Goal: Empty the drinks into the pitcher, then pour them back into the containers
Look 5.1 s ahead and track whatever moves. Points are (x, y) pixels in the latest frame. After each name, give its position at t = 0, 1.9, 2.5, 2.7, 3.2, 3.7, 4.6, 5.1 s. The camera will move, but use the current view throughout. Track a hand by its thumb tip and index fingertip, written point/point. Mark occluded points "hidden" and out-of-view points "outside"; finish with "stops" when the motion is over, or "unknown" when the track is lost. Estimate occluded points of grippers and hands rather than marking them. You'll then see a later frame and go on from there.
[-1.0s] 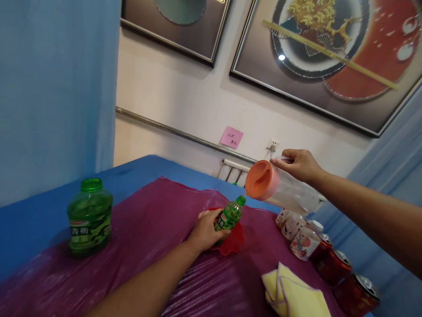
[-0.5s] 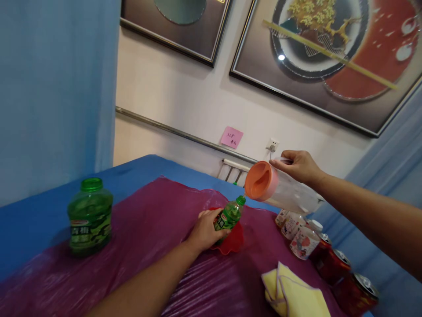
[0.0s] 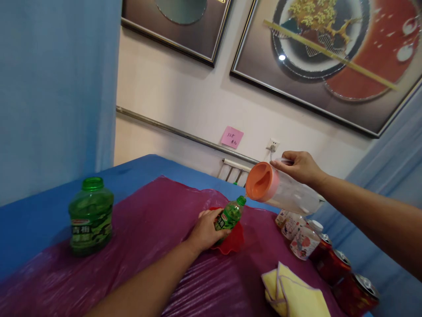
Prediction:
small green plastic bottle: (229, 217) (224, 210) (222, 204) (221, 201) (222, 200) (225, 204) (269, 220) (335, 249)
clear pitcher with orange lid: (283, 189) (266, 214) (271, 212) stops
left hand: (229, 232)/(226, 211) (226, 218)/(220, 203) (225, 213)/(217, 198) (225, 210)/(216, 197) (226, 209)/(217, 198) (228, 213)/(220, 200) (232, 219)/(229, 206) (227, 219)/(229, 210)
right hand: (270, 162)/(290, 169) (292, 205)/(290, 213) (256, 258)/(255, 255) (249, 266)/(248, 264) (250, 268)/(248, 266) (258, 244)/(258, 233) (268, 225)/(273, 213) (330, 244)/(343, 245)

